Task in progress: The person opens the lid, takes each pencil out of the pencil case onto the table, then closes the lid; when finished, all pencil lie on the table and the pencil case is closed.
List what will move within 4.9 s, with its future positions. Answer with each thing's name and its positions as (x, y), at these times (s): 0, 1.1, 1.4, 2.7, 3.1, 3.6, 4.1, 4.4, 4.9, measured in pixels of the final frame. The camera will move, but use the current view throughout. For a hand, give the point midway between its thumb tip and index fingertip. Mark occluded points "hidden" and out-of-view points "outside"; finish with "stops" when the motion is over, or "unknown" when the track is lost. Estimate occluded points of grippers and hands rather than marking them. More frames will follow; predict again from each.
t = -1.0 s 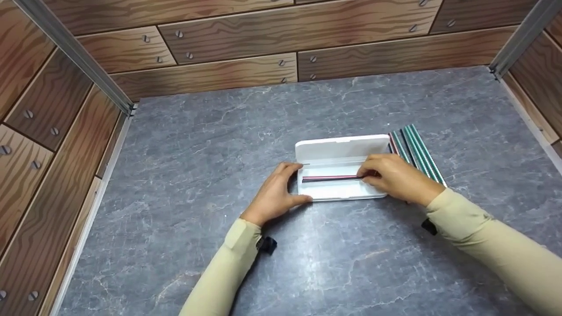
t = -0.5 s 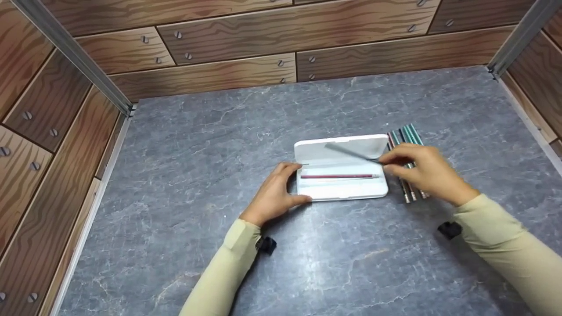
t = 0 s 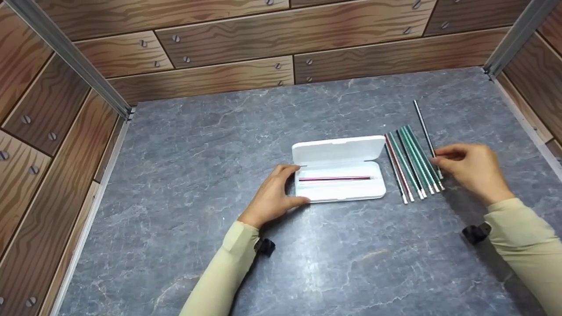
dark striped pencil: (428, 139) (428, 155) stops
red striped pencil: (337, 178) (337, 178) (337, 178) (335, 175) (340, 162) (419, 131) (436, 152) (433, 152) (428, 149)
right hand: (436, 161) (440, 169) (399, 166) (361, 180) (370, 173) (435, 153) (447, 167) (445, 167) (409, 157)

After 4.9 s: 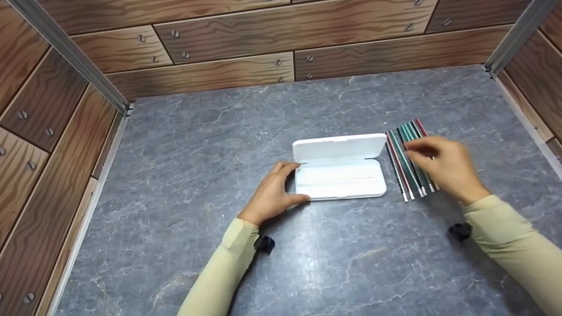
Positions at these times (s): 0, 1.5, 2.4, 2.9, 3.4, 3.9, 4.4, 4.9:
black and white pencil: (338, 179) (337, 178) (425, 131) (443, 145) (440, 148) (437, 148) (424, 124) (424, 124)
right hand: (409, 155) (358, 182) (433, 151) (451, 157) (449, 159) (445, 153) (393, 135) (387, 139)

